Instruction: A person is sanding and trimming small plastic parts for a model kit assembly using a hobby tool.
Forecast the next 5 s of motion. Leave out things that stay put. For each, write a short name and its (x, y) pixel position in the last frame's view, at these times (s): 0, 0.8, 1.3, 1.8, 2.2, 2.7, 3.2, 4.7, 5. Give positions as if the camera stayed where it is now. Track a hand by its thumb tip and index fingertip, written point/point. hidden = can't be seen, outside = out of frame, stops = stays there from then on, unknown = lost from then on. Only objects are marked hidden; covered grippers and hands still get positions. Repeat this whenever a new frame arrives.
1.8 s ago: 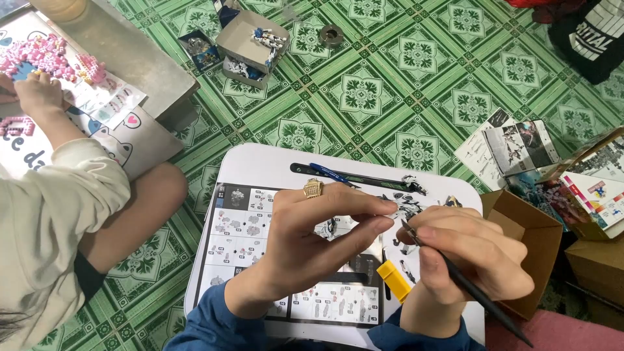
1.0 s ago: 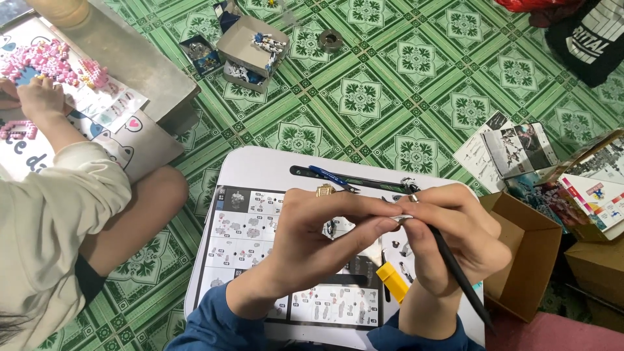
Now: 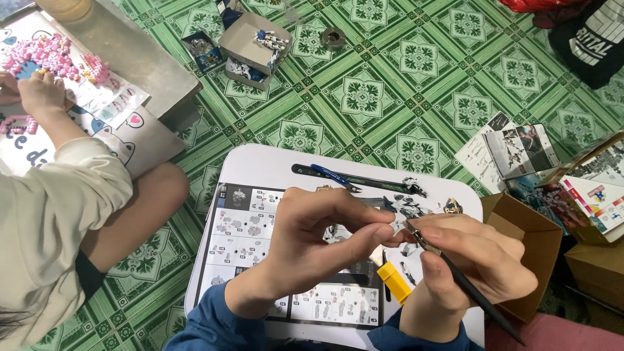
black hobby knife: (466, 283) (459, 279) (461, 275) (459, 260) (474, 265) (462, 274) stops
small white plastic model part: (398, 225) (396, 226) (396, 227) (407, 228) (413, 238) (411, 243) (405, 238) stops
left hand: (384, 239)/(382, 228) (384, 240)/(383, 228) (382, 239)/(383, 226) (394, 243)/(396, 227) (389, 252)/(398, 249) (385, 249)/(399, 245) (393, 245)/(394, 236) (394, 248)/(396, 224) (396, 247)/(397, 224)
right hand: (422, 256)/(435, 232) (414, 253)/(425, 232) (419, 257)/(428, 231) (415, 232)/(416, 215) (433, 226)/(430, 216) (414, 250)/(421, 231) (416, 242)/(420, 227) (418, 241)/(425, 219) (421, 248)/(426, 222)

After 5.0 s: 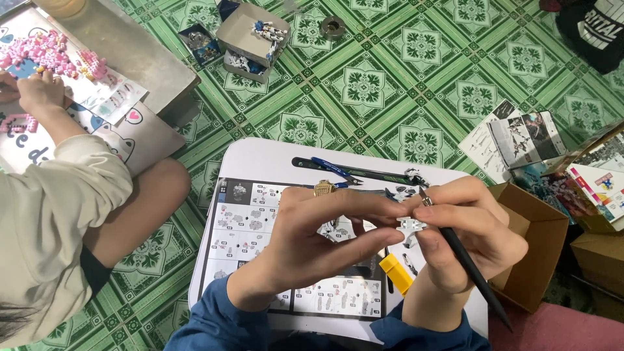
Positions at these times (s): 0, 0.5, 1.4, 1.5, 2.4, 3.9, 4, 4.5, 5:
black hobby knife: (466, 260) (464, 260) (474, 256) (472, 256) (480, 256) (529, 268) (530, 269) (533, 270) (539, 275)
small white plastic model part: (409, 228) (409, 229) (419, 223) (417, 224) (411, 216) (410, 224) stops
left hand: (395, 238)/(396, 214) (391, 231)/(387, 225) (407, 238)/(411, 205) (405, 237)/(405, 208) (399, 224)/(399, 208) (398, 230)/(397, 219) (398, 230)/(402, 223) (402, 231)/(401, 223) (399, 232)/(398, 218)
right hand: (421, 238)/(426, 212) (417, 237)/(422, 212) (437, 227)/(434, 206) (429, 233)/(436, 212) (446, 219)/(443, 203) (456, 243)/(455, 226) (456, 244)/(453, 225) (462, 245)/(459, 225) (474, 244)/(474, 225)

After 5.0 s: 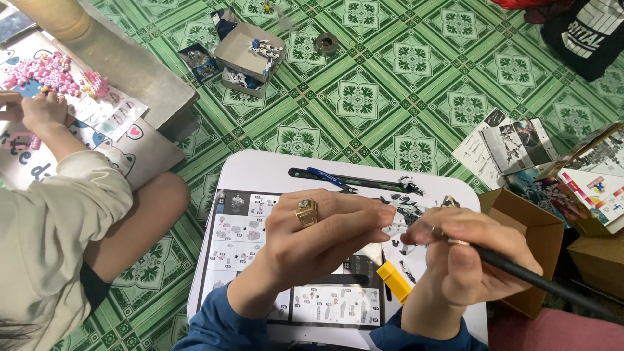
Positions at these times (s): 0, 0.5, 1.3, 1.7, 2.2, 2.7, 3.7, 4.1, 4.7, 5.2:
black hobby knife: (522, 273) (512, 277) (510, 274) (515, 275) (488, 286) (465, 289) (458, 287) (461, 287) (457, 286) (467, 286)
right hand: (460, 245)/(460, 227) (450, 266)/(441, 238) (443, 254)/(437, 231) (462, 251)/(460, 230) (433, 250)/(443, 232) (420, 256)/(436, 238) (410, 257)/(427, 238) (416, 256)/(429, 239) (405, 258)/(420, 236) (425, 251)/(438, 237)

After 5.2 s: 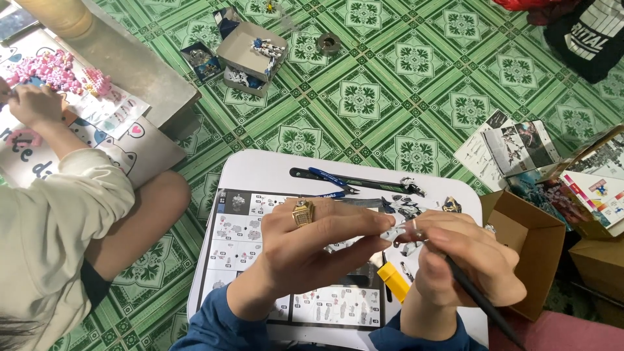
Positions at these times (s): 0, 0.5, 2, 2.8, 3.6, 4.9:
black hobby knife: (469, 288) (460, 277) (454, 289) (453, 289) (451, 289) (448, 292)
left hand: (385, 241)/(380, 227) (390, 244)/(393, 232) (381, 255)/(376, 232) (382, 256)/(373, 234) (383, 256)/(376, 233) (383, 262)/(381, 239)
right hand: (427, 253)/(440, 238) (407, 237)/(408, 223) (408, 265)/(427, 244) (406, 269)/(423, 244) (407, 268)/(426, 246) (409, 274)/(422, 254)

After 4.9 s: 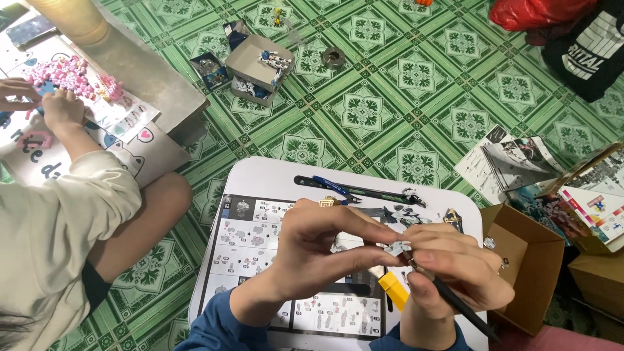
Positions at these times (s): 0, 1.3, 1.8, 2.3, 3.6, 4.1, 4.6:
black hobby knife: (449, 296) (473, 291) (452, 290) (451, 292) (455, 268) (482, 293) (458, 297)
left hand: (387, 265)/(385, 242) (389, 261)/(387, 240) (384, 263)/(384, 243) (386, 266)/(385, 244) (393, 254)/(392, 242) (391, 261)/(391, 237) (387, 259)/(384, 235)
right hand: (412, 278)/(424, 259) (452, 270)/(458, 247) (414, 277)/(429, 255) (412, 277)/(426, 256) (410, 253)/(406, 231) (473, 258)/(475, 246) (421, 268)/(437, 248)

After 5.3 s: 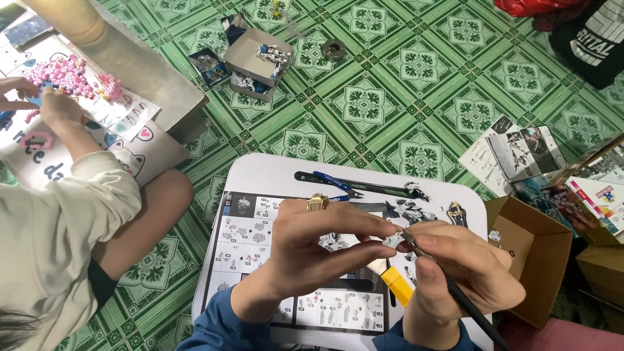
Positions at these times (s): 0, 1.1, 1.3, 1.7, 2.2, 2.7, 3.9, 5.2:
black hobby knife: (455, 292) (454, 280) (457, 279) (451, 282) (463, 277) (457, 286) (453, 283) (457, 286)
small white plastic model part: (394, 240) (402, 232) (404, 230) (405, 227) (407, 222) (390, 231) stops
left hand: (389, 258)/(385, 234) (390, 250)/(389, 235) (389, 242)/(394, 230) (388, 243)/(395, 233) (389, 236)/(398, 230) (383, 245)/(383, 223) stops
right hand: (420, 262)/(430, 242) (416, 243)/(422, 223) (415, 239)/(417, 224) (403, 231)/(420, 222) (416, 226)/(419, 211) (421, 258)/(435, 235) (425, 254)/(429, 235) (424, 254)/(429, 235)

